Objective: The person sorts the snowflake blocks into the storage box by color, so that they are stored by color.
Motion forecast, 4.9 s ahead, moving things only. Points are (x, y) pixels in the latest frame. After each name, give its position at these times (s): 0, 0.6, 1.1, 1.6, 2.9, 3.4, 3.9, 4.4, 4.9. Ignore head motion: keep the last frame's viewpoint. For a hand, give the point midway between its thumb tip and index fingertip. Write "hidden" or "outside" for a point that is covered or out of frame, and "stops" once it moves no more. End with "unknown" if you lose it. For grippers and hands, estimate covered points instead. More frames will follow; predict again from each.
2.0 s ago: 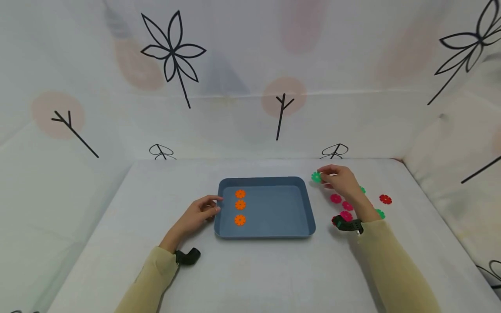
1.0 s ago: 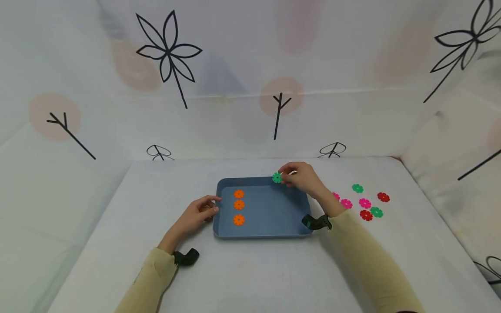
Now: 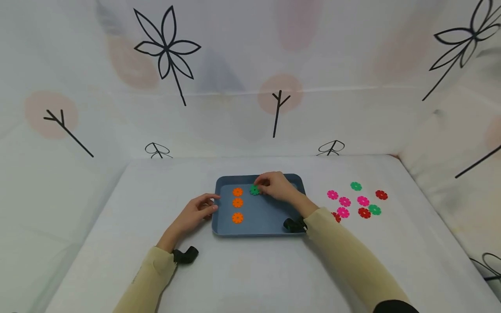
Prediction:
right hand: (264, 188) (262, 190) (262, 191) (263, 191) (306, 169) (354, 176) (364, 187) stops

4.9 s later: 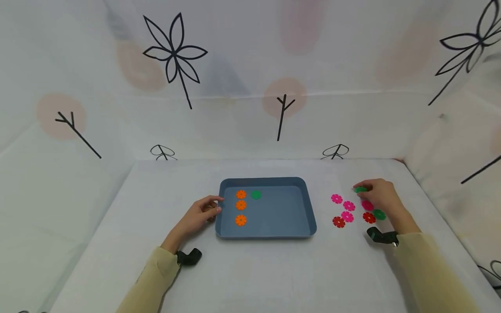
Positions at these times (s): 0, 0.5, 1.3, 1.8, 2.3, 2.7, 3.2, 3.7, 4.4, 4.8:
green snowflake block: (361, 190) (355, 188) (320, 180) (293, 183) (273, 186) (261, 191) (257, 198) (258, 202) stops
right hand: (365, 192) (361, 189) (329, 180) (301, 181) (281, 185) (271, 190) (268, 196) (268, 201) stops

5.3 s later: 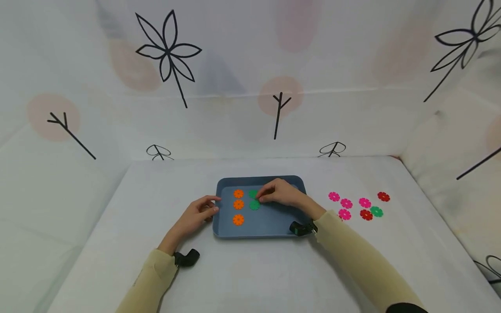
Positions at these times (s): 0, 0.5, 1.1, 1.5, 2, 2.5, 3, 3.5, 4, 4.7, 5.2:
green snowflake block: (377, 211) (377, 211) (377, 211) (377, 211) (375, 210) (376, 210) (378, 210) (379, 212) (375, 205) (337, 193) (303, 191)
right hand: (265, 200) (283, 191) (340, 188) (374, 200) (381, 211) (381, 211) (382, 212) (384, 208) (381, 199) (347, 191) (313, 191)

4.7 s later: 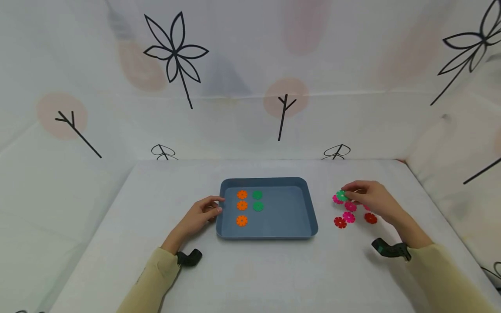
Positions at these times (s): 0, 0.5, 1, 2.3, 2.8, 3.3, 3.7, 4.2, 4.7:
green snowflake block: (342, 196) (308, 193) (287, 192) (261, 212) (260, 215) (258, 217) stops
right hand: (352, 193) (317, 193) (295, 191) (269, 210) (268, 212) (268, 214) (269, 213) (275, 205) (301, 184)

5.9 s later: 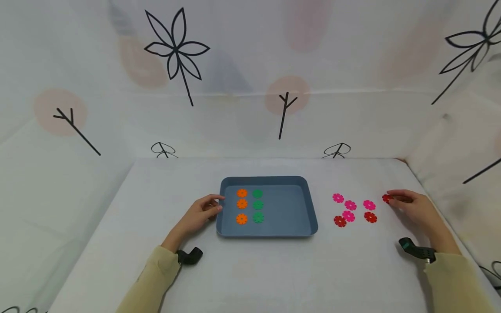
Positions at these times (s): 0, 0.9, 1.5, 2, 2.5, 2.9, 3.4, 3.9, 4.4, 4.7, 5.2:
red snowflake block: (387, 198) (389, 200) (391, 200) (392, 193) (369, 183) (344, 178) (313, 174) (286, 178) (275, 180) (275, 185) (275, 190)
right hand: (398, 197) (395, 200) (401, 196) (405, 189) (382, 181) (357, 174) (325, 171) (297, 175) (285, 179) (284, 184) (284, 188)

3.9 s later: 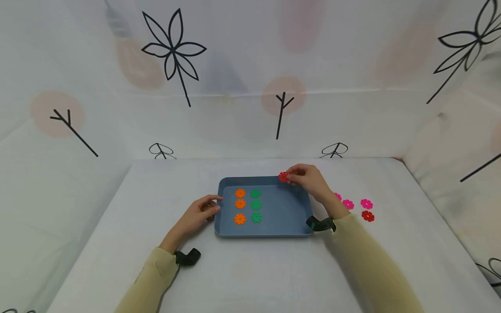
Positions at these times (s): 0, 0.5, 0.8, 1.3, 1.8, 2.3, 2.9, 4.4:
red snowflake block: (284, 177) (273, 180) (273, 185) (272, 190) stops
right hand: (294, 175) (283, 179) (282, 184) (282, 188) (281, 189) (280, 189) (281, 185) (371, 207)

